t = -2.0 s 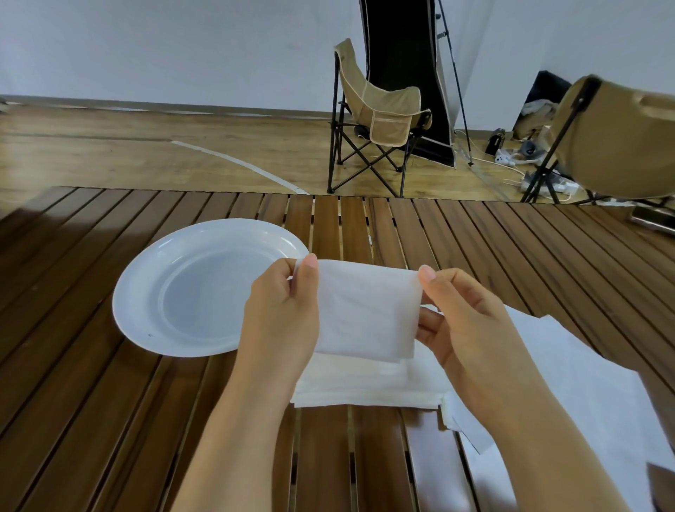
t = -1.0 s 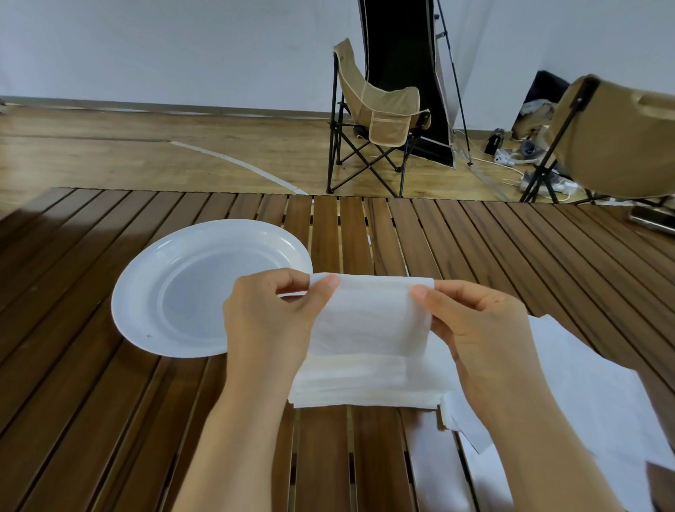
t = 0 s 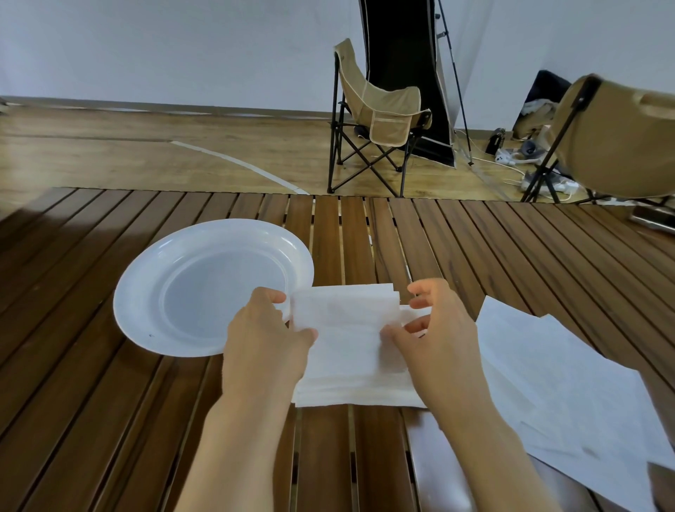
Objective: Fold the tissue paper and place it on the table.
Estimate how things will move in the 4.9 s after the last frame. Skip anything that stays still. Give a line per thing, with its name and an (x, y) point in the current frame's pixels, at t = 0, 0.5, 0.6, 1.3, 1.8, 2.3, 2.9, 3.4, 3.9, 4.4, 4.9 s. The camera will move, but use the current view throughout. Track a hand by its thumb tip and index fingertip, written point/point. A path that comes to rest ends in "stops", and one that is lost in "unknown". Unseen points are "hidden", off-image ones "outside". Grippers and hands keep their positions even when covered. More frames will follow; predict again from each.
white tissue paper: (512, 385) (512, 385) (512, 385) (497, 380) (482, 348) (429, 319) (436, 296) (371, 310) (345, 333) (348, 331) (353, 335)
left hand: (309, 318)/(280, 288) (304, 301)/(295, 290) (305, 301)/(295, 289) (304, 292)/(296, 267) (326, 288)/(330, 267) (400, 297)/(400, 272) (383, 250)/(385, 248) (314, 270)/(324, 266) (298, 312)/(296, 285) (274, 316)/(276, 306) (271, 308)/(268, 289)
right hand: (386, 320)/(406, 288) (401, 310)/(398, 302) (401, 311)/(398, 302) (493, 374)/(489, 379) (502, 317)/(485, 310) (441, 297)/(431, 289) (489, 263)/(501, 253) (421, 287)/(418, 272) (384, 317)/(384, 292) (394, 307)/(396, 281) (485, 344)/(470, 325)

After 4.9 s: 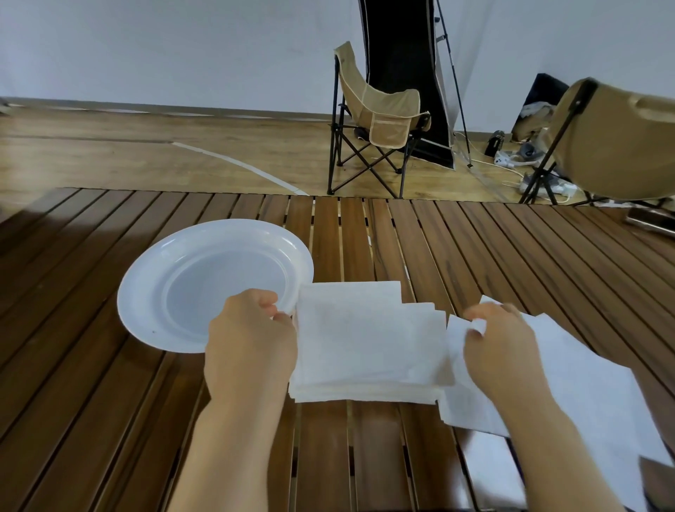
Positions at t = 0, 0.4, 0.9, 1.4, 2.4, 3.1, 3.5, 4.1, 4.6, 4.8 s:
white tissue paper: (546, 364) (519, 351) (493, 346) (466, 307) (415, 275) (416, 274) (414, 284) (396, 295) (369, 307) (374, 311)
left hand: (272, 305)/(269, 286) (278, 304)/(283, 291) (284, 300)/(286, 281) (391, 285)/(393, 268) (377, 240)/(369, 269) (359, 236)/(368, 270) (357, 243)/(368, 265) (347, 252)/(343, 252) (318, 263)/(317, 266) (326, 270)/(325, 277)
right hand: (481, 341)/(467, 322) (507, 366)/(485, 347) (512, 342)/(485, 329) (491, 284)/(486, 278) (465, 258)/(443, 286) (459, 273)/(447, 285) (449, 279)/(434, 282) (438, 277)/(437, 266) (420, 280)/(409, 292) (431, 277)/(416, 290)

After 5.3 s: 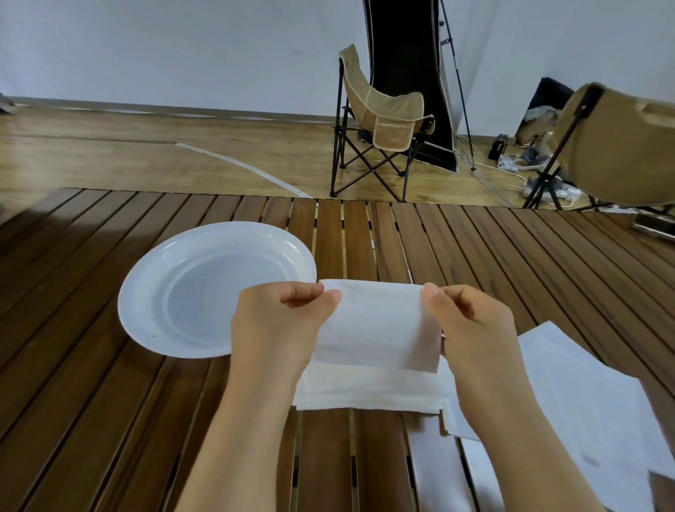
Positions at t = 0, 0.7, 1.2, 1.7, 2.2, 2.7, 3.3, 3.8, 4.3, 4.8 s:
white tissue paper: (378, 324) (360, 336) (356, 338) (361, 338) stops
white tissue paper: hidden (514, 391) (514, 391) (514, 391) (481, 388) (476, 380) (473, 359) (475, 301) (478, 273) (398, 295)
left hand: (335, 283)/(330, 289) (317, 323)/(297, 297) (314, 309)/(298, 296) (313, 297)/(302, 273) (312, 291)/(328, 278) (315, 294)/(333, 285) (321, 294)/(337, 285) (399, 300)/(398, 294) (418, 275)/(400, 244) (375, 281)/(374, 254)
right hand: (430, 287)/(418, 303) (403, 316)/(410, 301) (396, 321)/(393, 317) (469, 355)/(469, 341) (508, 384)/(512, 377) (492, 371)/(492, 358) (496, 314)/(493, 328) (510, 279)/(504, 272) (491, 261)/(494, 251) (421, 284)/(421, 268)

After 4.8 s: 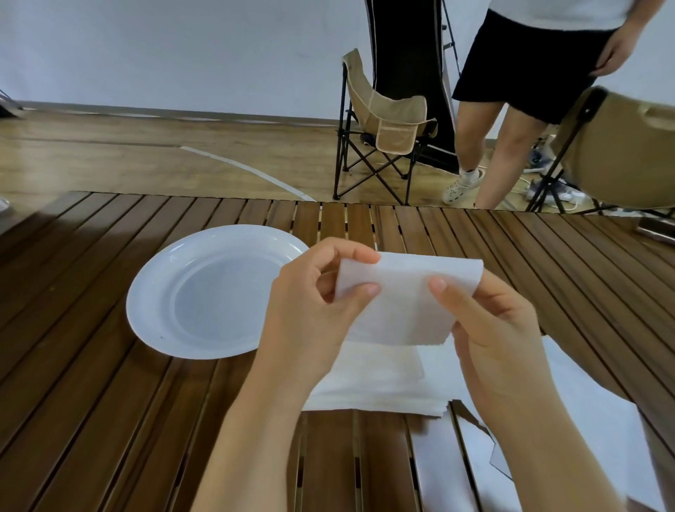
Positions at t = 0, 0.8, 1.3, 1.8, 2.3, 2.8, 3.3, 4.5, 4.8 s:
white tissue paper: (403, 299) (401, 295) (362, 325) (357, 337) (365, 337) (365, 337) (365, 337) (365, 337) hidden
white tissue paper: hidden hidden (553, 409) (553, 409) (553, 409) (521, 410) (503, 391) (472, 320) (449, 318)
left hand: (380, 284)/(379, 258) (364, 262)/(362, 259) (321, 282)/(300, 277) (328, 325)/(328, 298) (325, 295)/(339, 290) (324, 293)/(337, 287) (326, 291)/(339, 284) (427, 302)/(412, 251) (430, 292)/(422, 243)
right hand: (425, 288)/(425, 271) (443, 278)/(443, 274) (395, 316)/(413, 289) (405, 327)/(397, 348) (465, 340)/(462, 322) (477, 380)/(477, 359) (488, 364)/(496, 358) (495, 265)/(497, 289) (476, 266)/(467, 275)

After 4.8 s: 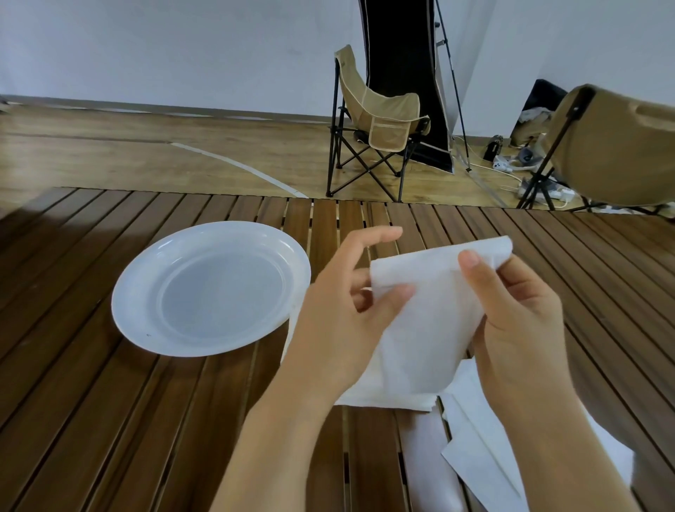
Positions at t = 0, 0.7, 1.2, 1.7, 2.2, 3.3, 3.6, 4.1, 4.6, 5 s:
white tissue paper: (432, 311) (404, 301) (402, 316) (367, 309) (342, 332) (352, 330) stops
white tissue paper: (501, 433) (501, 433) (501, 433) (501, 433) (501, 433) (501, 433) (511, 422) (500, 400) (499, 401) (494, 402)
left hand: (417, 287)/(408, 237) (351, 277)/(349, 241) (331, 262)/(339, 260) (321, 279)/(311, 263) (305, 306)/(287, 294) (306, 289)/(315, 276) (311, 310)/(322, 294) (310, 307)/(318, 294) stops
right hand: (462, 261)/(453, 269) (439, 294)/(429, 269) (449, 309)/(442, 313) (427, 296)/(421, 277) (385, 316)/(384, 315) (400, 301)/(408, 314) (484, 381)/(486, 388) (464, 393)/(455, 359) (463, 381)/(470, 376) (476, 371)/(474, 381)

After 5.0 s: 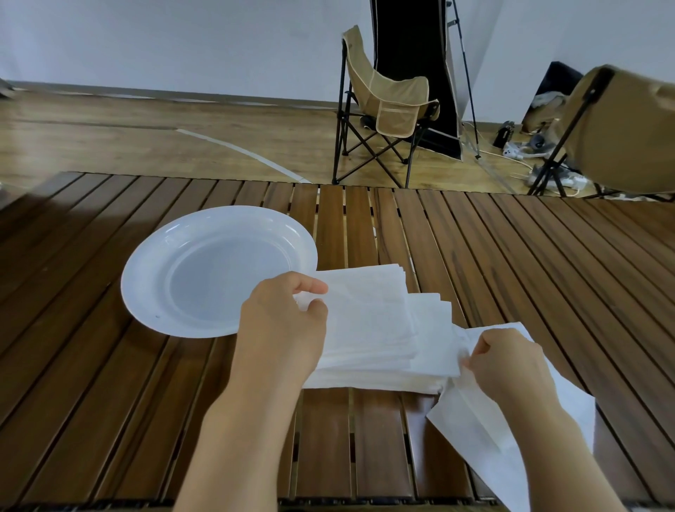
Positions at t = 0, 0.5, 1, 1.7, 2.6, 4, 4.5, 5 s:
white tissue paper: (501, 385) (480, 335) (411, 301) (405, 312) (413, 278) (384, 270) (354, 299) (348, 312)
left hand: (316, 288)/(325, 275) (319, 286)/(327, 272) (389, 274)/(386, 277) (359, 283)/(363, 271) (375, 238)/(381, 234) (355, 234)/(352, 239) (321, 270)/(292, 256) (316, 304)/(323, 292)
right hand: (482, 356)/(481, 365) (500, 312)/(494, 324) (412, 298)/(416, 301) (441, 313)/(456, 305) (465, 252)/(449, 308) (435, 269)/(444, 264) (391, 296)/(402, 293) (390, 307)/(384, 308)

